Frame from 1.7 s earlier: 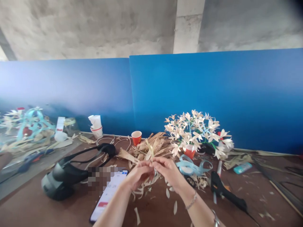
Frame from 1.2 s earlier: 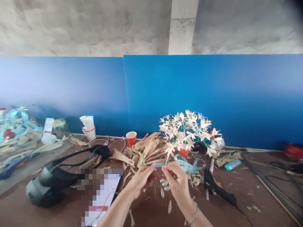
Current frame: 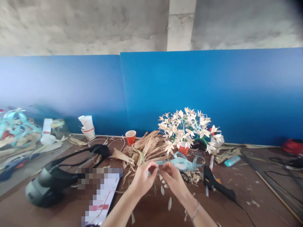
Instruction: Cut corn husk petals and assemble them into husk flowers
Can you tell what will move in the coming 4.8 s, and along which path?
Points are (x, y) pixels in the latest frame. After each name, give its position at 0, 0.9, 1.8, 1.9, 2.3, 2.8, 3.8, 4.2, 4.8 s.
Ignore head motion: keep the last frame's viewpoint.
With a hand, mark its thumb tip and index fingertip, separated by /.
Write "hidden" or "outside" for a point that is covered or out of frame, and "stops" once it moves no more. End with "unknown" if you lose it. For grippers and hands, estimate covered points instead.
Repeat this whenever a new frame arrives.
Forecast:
left hand: (156, 169)/(159, 170) (159, 170)/(159, 173) (148, 158)/(146, 170) (148, 158)/(146, 170) (150, 161)/(151, 158) (156, 168)/(156, 171) (154, 160)/(157, 166) (159, 165)/(159, 157) (162, 169)/(163, 163)
right hand: (161, 171)/(163, 174) (162, 168)/(162, 172) (165, 167)/(165, 170) (166, 166)/(166, 169) (168, 164)/(168, 168) (167, 165)/(167, 169) (159, 173)/(160, 178) (161, 168)/(158, 168) (165, 165)/(165, 170)

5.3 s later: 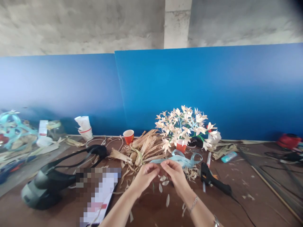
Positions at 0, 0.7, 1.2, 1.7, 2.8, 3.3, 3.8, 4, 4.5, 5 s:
left hand: (161, 169)/(162, 172) (159, 168)/(163, 168) (163, 167)/(164, 174) (163, 167)/(163, 176) (164, 172)/(164, 178) (164, 173)/(159, 177) (164, 171)/(161, 177) stops
right hand: (162, 163)/(162, 169) (164, 161)/(166, 166) (162, 164)/(163, 169) (161, 165)/(165, 171) (159, 168)/(164, 173) (159, 167)/(165, 174) (162, 167)/(165, 174) (160, 165)/(166, 171) (161, 165)/(166, 173) (161, 163)/(165, 169)

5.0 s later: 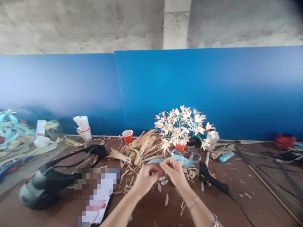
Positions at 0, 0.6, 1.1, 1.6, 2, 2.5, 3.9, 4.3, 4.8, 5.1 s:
black hot glue gun: (209, 178) (209, 178) (205, 175) (191, 171) (176, 178) (177, 178) (176, 185) (182, 176) (204, 178) (202, 176)
left hand: (162, 173)/(162, 176) (161, 172)/(162, 177) (162, 169)/(163, 173) (163, 170)/(162, 174) (160, 169)/(161, 173) (161, 171)/(163, 174) (158, 169)/(160, 173) (161, 170)/(163, 173) (157, 164)/(158, 168) (157, 164)/(158, 168)
right hand: (161, 163)/(164, 168) (163, 161)/(168, 169) (211, 177)/(210, 168) (190, 172)/(191, 174) (173, 177)/(174, 179) (174, 177)/(175, 180) (179, 180)/(175, 179) (178, 175)/(177, 177) (211, 186)/(209, 179) (205, 181)/(202, 176)

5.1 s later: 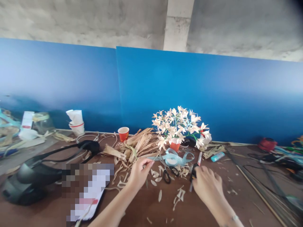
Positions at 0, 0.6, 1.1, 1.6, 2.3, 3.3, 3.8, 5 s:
black hot glue gun: (195, 173) (200, 180) stops
thin corn husk strip (flower stem): (155, 160) (154, 159) (154, 160) (154, 160) (157, 166) (157, 167) (157, 167) (158, 163)
left hand: (152, 162)/(153, 165) (152, 162)/(153, 165) (152, 162)/(153, 165) (151, 163)/(153, 166) (155, 168)/(157, 172) (156, 168)/(157, 173) (154, 170)/(158, 172) (157, 168)/(156, 165)
right hand: (197, 178)/(194, 174) (165, 178)/(158, 177) (159, 178)/(154, 176) (161, 165)/(161, 167) (163, 163)/(162, 165) (161, 165)/(160, 167) (161, 165)/(160, 167) (162, 161)/(162, 165)

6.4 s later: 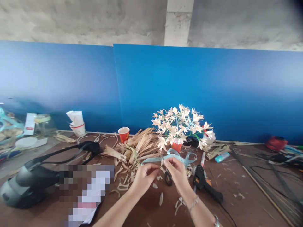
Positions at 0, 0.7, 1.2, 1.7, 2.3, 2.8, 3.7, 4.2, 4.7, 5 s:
black hot glue gun: (204, 182) (200, 179) (179, 167) (168, 172) (168, 173) (169, 173) (179, 169) (201, 178) (202, 182) (202, 182)
thin corn husk strip (flower stem): (160, 167) (156, 163) (156, 163) (156, 164) (156, 164) (157, 164) (158, 169) (152, 161) stops
small corn husk petal: (162, 162) (156, 157) (156, 157) (157, 158) (157, 158) (157, 158) (161, 166) (152, 155) stops
small corn husk petal: hidden (154, 185) (154, 185) (154, 185) (154, 185) (154, 185) (154, 185) (154, 185) (156, 177) (157, 172)
left hand: (160, 170)/(161, 170) (157, 163)/(157, 167) (157, 164)/(156, 167) (157, 164)/(156, 170) (157, 165)/(156, 170) (157, 165)/(156, 170) (158, 170)/(157, 174) (154, 161)/(153, 163) (153, 161)/(152, 166) (153, 161)/(151, 166)
right hand: (165, 160)/(165, 166) (211, 190)/(210, 181) (179, 169)/(180, 173) (170, 176)/(170, 175) (171, 176)/(170, 175) (171, 175)/(170, 176) (172, 171)/(172, 172) (207, 187)/(206, 178) unknown

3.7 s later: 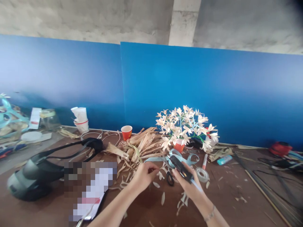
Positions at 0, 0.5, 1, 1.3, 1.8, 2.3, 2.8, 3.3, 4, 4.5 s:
black hot glue gun: (182, 170) (202, 180) (204, 184) stops
thin corn husk strip (flower stem): (160, 168) (155, 161) (153, 161) (154, 161) (158, 166) (159, 166) (160, 167) (160, 167) (159, 170) (159, 170)
small corn husk petal: (163, 166) (155, 155) (154, 154) (154, 154) (159, 159) (161, 160) (161, 161) (161, 161) (161, 166) (161, 166)
small corn husk petal: (156, 185) (156, 185) (158, 177) (159, 172) (161, 164) (161, 165) (162, 165) (162, 164) (161, 168) (161, 168)
left hand: (160, 169)/(159, 173) (156, 160)/(156, 163) (155, 160)/(154, 165) (156, 160)/(153, 166) (160, 166)/(157, 169) (161, 166)/(158, 171) (161, 166)/(158, 171) (161, 166)/(157, 171) (160, 169)/(156, 171) (160, 168)/(156, 171)
right hand: (175, 172)/(174, 173) (208, 189)/(208, 180) unknown

